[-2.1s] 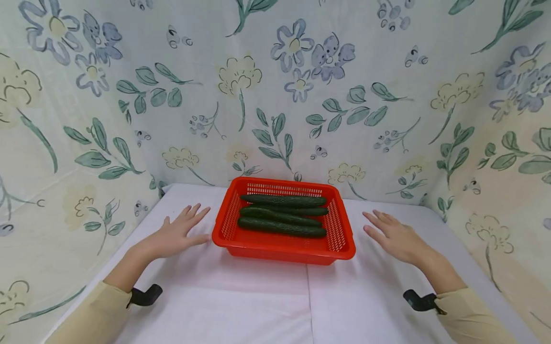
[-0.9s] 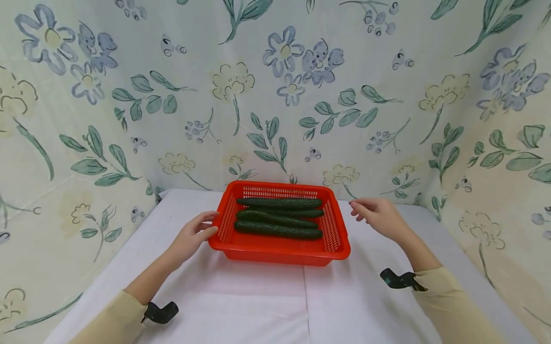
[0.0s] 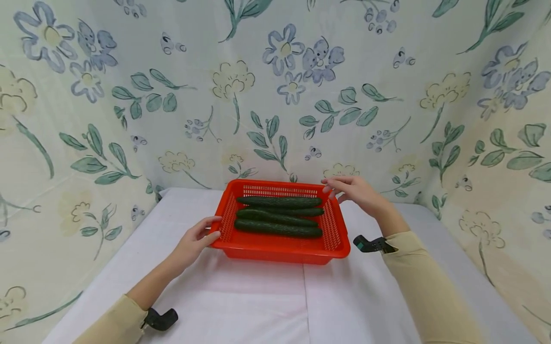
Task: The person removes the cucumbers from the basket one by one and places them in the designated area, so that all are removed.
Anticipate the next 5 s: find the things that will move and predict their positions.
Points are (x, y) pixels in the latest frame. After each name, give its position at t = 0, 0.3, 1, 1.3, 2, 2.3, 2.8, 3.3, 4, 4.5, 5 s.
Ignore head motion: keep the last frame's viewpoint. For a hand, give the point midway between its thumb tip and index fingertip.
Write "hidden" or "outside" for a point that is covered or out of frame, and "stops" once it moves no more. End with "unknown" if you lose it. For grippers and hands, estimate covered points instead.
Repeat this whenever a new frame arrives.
straight dark green cucumber: (280, 201) (280, 201) (280, 201) (280, 201) (280, 201) (280, 203) (280, 206) (281, 209) (279, 212) stops
right hand: (329, 185) (319, 180) (304, 183) (301, 186) (296, 196) (296, 197) (295, 202) (292, 205) (288, 208) stops

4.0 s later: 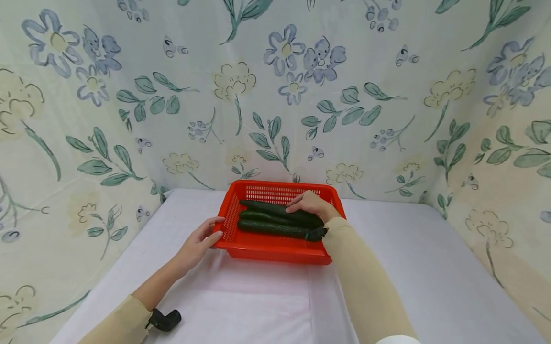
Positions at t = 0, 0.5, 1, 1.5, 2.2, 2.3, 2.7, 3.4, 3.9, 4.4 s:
straight dark green cucumber: (282, 212) (282, 213) (282, 214) (280, 213) (281, 213) (281, 213) (281, 209) (287, 195) (302, 185) (325, 181)
right hand: (290, 208) (290, 211) (290, 210) (288, 213) (288, 213) (288, 212) (287, 207) (295, 195) (308, 185) (329, 183)

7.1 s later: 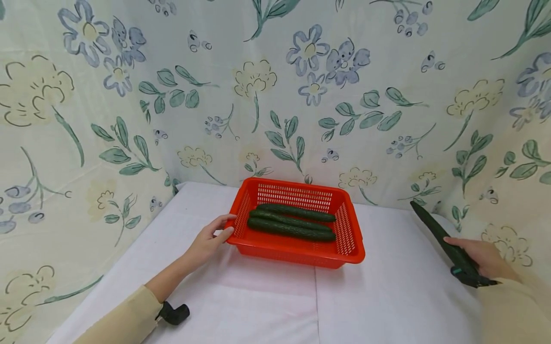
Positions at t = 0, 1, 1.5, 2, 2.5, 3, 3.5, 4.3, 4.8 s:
straight dark green cucumber: (442, 236) (448, 249) (451, 255) (451, 257) (453, 251) stops

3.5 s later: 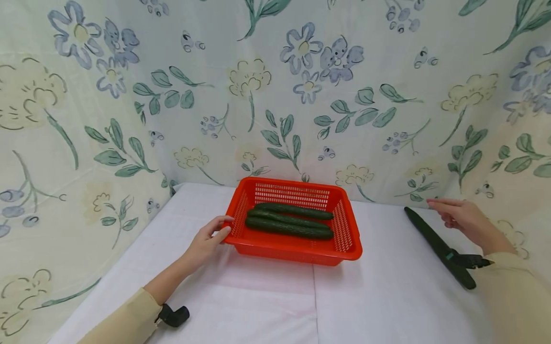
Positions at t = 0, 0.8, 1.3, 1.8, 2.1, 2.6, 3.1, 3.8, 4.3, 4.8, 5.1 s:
right hand: (436, 205) (410, 186) (392, 178) (378, 178) (372, 175) (346, 175) (323, 178) (306, 188) (302, 198) (299, 210) (298, 213)

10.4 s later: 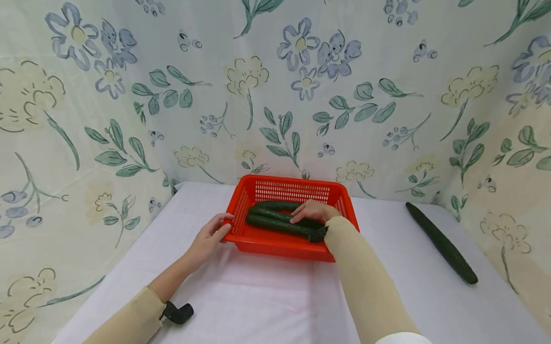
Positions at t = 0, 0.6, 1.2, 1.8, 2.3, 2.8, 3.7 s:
slightly curved dark green cucumber: (288, 218) (287, 217) (288, 213) (290, 208) (296, 201) (304, 190) (331, 171)
right hand: (295, 220) (294, 219) (293, 214) (294, 209) (300, 201) (309, 191) (334, 171)

